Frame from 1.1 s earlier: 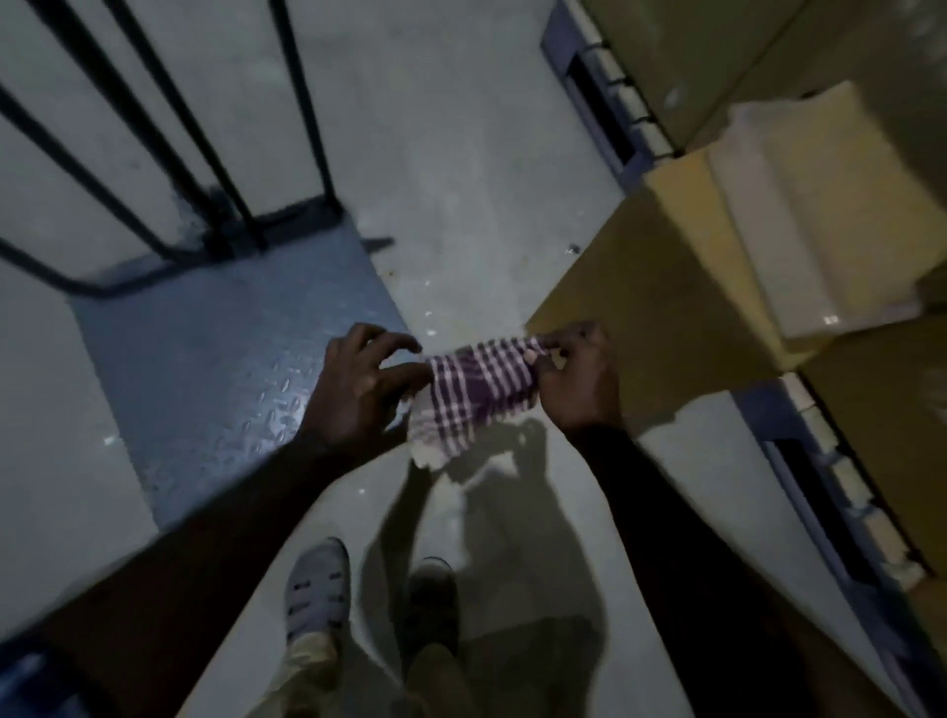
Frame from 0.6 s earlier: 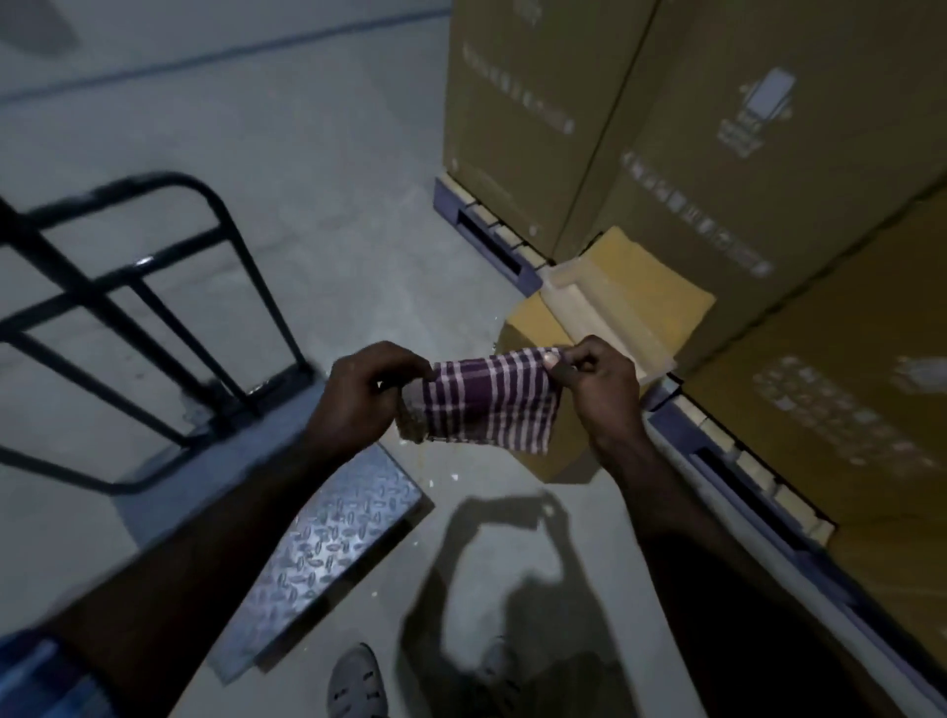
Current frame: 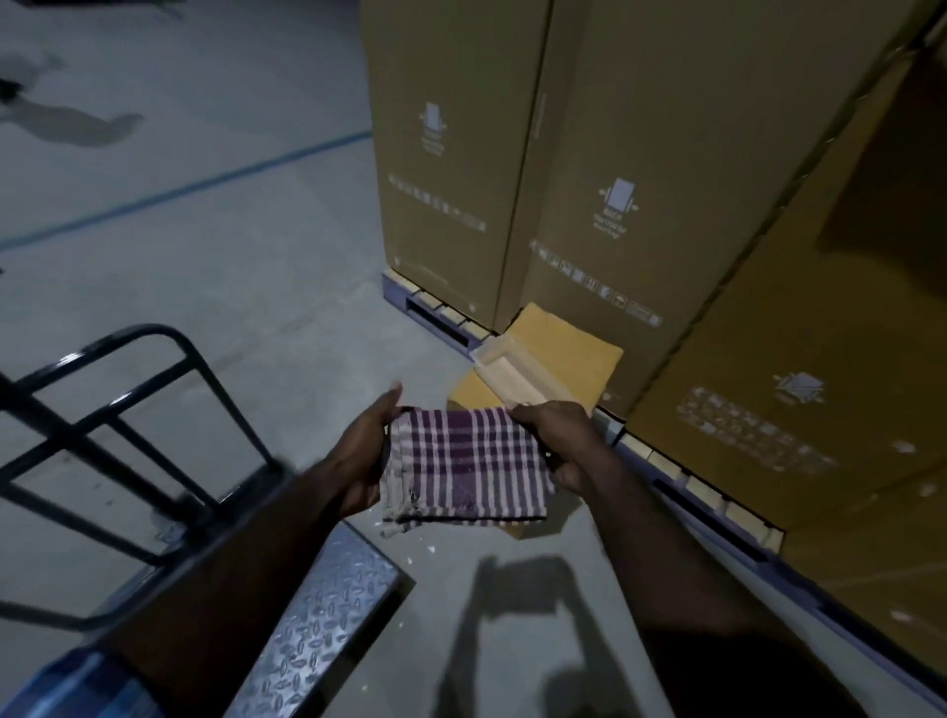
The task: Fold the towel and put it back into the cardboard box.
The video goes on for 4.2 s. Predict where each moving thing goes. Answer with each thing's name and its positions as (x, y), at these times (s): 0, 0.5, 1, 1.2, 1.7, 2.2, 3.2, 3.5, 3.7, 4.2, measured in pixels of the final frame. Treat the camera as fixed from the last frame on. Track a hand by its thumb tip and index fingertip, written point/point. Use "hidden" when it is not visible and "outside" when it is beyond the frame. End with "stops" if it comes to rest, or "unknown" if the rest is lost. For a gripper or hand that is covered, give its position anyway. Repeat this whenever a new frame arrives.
purple and white checked towel: (465, 465) (532, 411) (593, 410) (594, 390) (570, 362) (548, 343) (540, 382) (537, 390) (536, 395) (536, 385)
left hand: (414, 394)/(446, 428) (489, 398)/(500, 381) (554, 396)/(542, 386) (579, 379)/(547, 353) (515, 333)/(526, 348) (506, 354)/(533, 333) (529, 374)/(531, 370) (532, 382)/(520, 389) (532, 387)/(520, 388) (528, 380)/(524, 366)
right hand: (507, 409)/(514, 429) (555, 426)/(567, 356) (633, 387)/(634, 382) (639, 393)/(631, 360) (605, 357)/(617, 350) (579, 357)/(569, 354) (560, 405)/(552, 408) (546, 414)/(541, 420) (550, 411)/(535, 414) (543, 407)/(536, 407)

